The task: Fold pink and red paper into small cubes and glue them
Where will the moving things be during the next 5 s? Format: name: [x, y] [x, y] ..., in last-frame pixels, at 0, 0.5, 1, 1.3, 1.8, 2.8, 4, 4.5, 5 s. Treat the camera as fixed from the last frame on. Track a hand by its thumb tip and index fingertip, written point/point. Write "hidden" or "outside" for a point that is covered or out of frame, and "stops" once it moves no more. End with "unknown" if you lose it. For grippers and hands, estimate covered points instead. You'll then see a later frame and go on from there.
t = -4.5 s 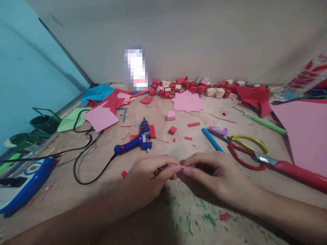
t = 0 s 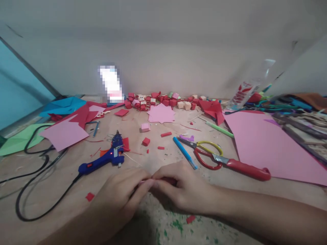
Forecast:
left hand: [149, 178]/[150, 186] [142, 177]/[150, 190] [148, 180]/[152, 188] [149, 176]/[152, 192] [151, 179]/[154, 193] [151, 179]/[153, 192] [151, 180]/[154, 194] [148, 174]/[149, 190] [147, 172]/[150, 185]
right hand: [150, 182]/[153, 194] [150, 179]/[155, 195] [149, 179]/[158, 197] [150, 177]/[155, 194] [149, 175]/[154, 194] [149, 175]/[154, 193] [150, 174]/[155, 192] [151, 173]/[150, 184] [153, 169]/[154, 182]

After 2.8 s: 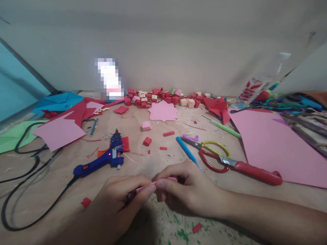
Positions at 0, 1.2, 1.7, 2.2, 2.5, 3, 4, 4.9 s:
small folded pink paper strip: [155, 184] [156, 182] [155, 178] [156, 179] [157, 177] [156, 177] [157, 177] [153, 179]
left hand: [154, 185]/[156, 199] [154, 186]/[157, 201] [150, 180]/[151, 196] [149, 177]/[152, 191] [150, 179]/[155, 185] [149, 179]/[154, 179] [154, 179]/[157, 170] [149, 180]/[152, 191]
right hand: [151, 181]/[157, 200] [153, 180]/[159, 200] [154, 178]/[152, 190] [156, 174]/[156, 188] [157, 174]/[155, 182] [158, 176]/[152, 178] [159, 167]/[157, 178] [157, 175]/[153, 182]

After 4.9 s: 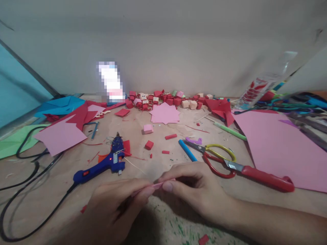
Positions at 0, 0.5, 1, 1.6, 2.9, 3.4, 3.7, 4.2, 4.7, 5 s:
left hand: [151, 188]/[154, 199] [149, 187]/[160, 191] [150, 190]/[159, 195] [154, 191]/[159, 195] [154, 191]/[151, 207] unknown
right hand: [159, 184]/[156, 189] [161, 183]/[160, 198] [160, 183]/[160, 202] [159, 182]/[160, 198] [159, 179]/[159, 195] [159, 179]/[158, 193] [157, 185]/[155, 197] [156, 185]/[152, 194] [159, 183]/[154, 188] [159, 182]/[153, 183]

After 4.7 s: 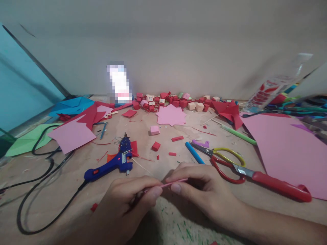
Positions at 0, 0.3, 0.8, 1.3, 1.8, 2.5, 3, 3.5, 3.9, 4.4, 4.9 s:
small folded pink paper strip: [166, 185] [166, 184] [165, 183] [165, 186] [166, 187] [166, 187] [166, 187] [173, 172] [170, 176] [166, 172] [167, 175]
left hand: [158, 188]/[166, 193] [158, 187]/[165, 181] [155, 182]/[167, 181] [153, 183]/[164, 180] [155, 185]/[166, 182] [154, 185]/[163, 181] [154, 186]/[163, 183] [151, 179]/[155, 167] [153, 183]/[160, 183] [150, 177]/[155, 180] [153, 181]/[157, 181]
right hand: [168, 185]/[162, 190] [169, 184]/[162, 185] [172, 181]/[163, 181] [172, 178]/[163, 183] [168, 179]/[164, 190] [168, 178]/[164, 189] [168, 179]/[164, 188] [177, 165]/[170, 168] [174, 170]/[166, 176] [176, 169]/[169, 153] [173, 171]/[166, 170]

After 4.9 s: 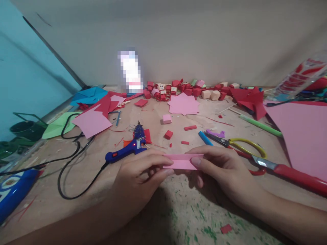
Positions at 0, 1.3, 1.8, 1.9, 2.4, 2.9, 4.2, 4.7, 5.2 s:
small folded pink paper strip: [183, 162] [182, 164] [182, 167] [184, 166] [184, 169] [181, 169] [181, 171] stops
left hand: [168, 167]/[173, 166] [168, 168]/[174, 174] [170, 171]/[174, 171] [171, 172]/[176, 171] [174, 176]/[182, 178] [170, 172]/[179, 177] [171, 169]/[175, 184] [171, 170]/[177, 182] [170, 169]/[173, 186]
right hand: [190, 157]/[182, 157] [182, 170]/[176, 165] [185, 163]/[179, 170] [186, 162]/[180, 168] [186, 165]/[179, 172] [180, 176]/[175, 176] [178, 177]/[177, 184] [178, 179]/[178, 186] [177, 178]/[185, 193]

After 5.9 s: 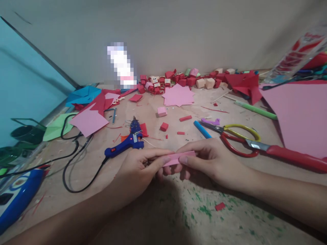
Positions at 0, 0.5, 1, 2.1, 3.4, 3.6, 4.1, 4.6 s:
left hand: [170, 157]/[178, 158] [169, 155]/[174, 156] [169, 155]/[174, 158] [168, 154]/[172, 161] [168, 156]/[173, 165] [168, 156]/[172, 169] [167, 154]/[169, 164] [175, 157]/[175, 166]
right hand: [174, 160]/[171, 169] [180, 156]/[170, 154] [175, 158]/[169, 163] [174, 157]/[173, 167] [174, 155]/[174, 168] [174, 154]/[175, 168] [174, 153]/[175, 167] [172, 155]/[173, 168]

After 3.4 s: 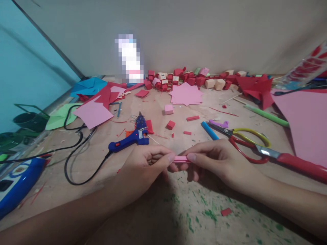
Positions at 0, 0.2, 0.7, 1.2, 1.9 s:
left hand: [175, 156]/[180, 166] [175, 155]/[179, 169] [174, 154]/[175, 165] [182, 158]/[181, 166] [178, 161]/[179, 173]
right hand: [183, 155]/[181, 169] [183, 155]/[182, 169] [182, 154]/[182, 168] [182, 156]/[180, 169] [180, 161]/[179, 172]

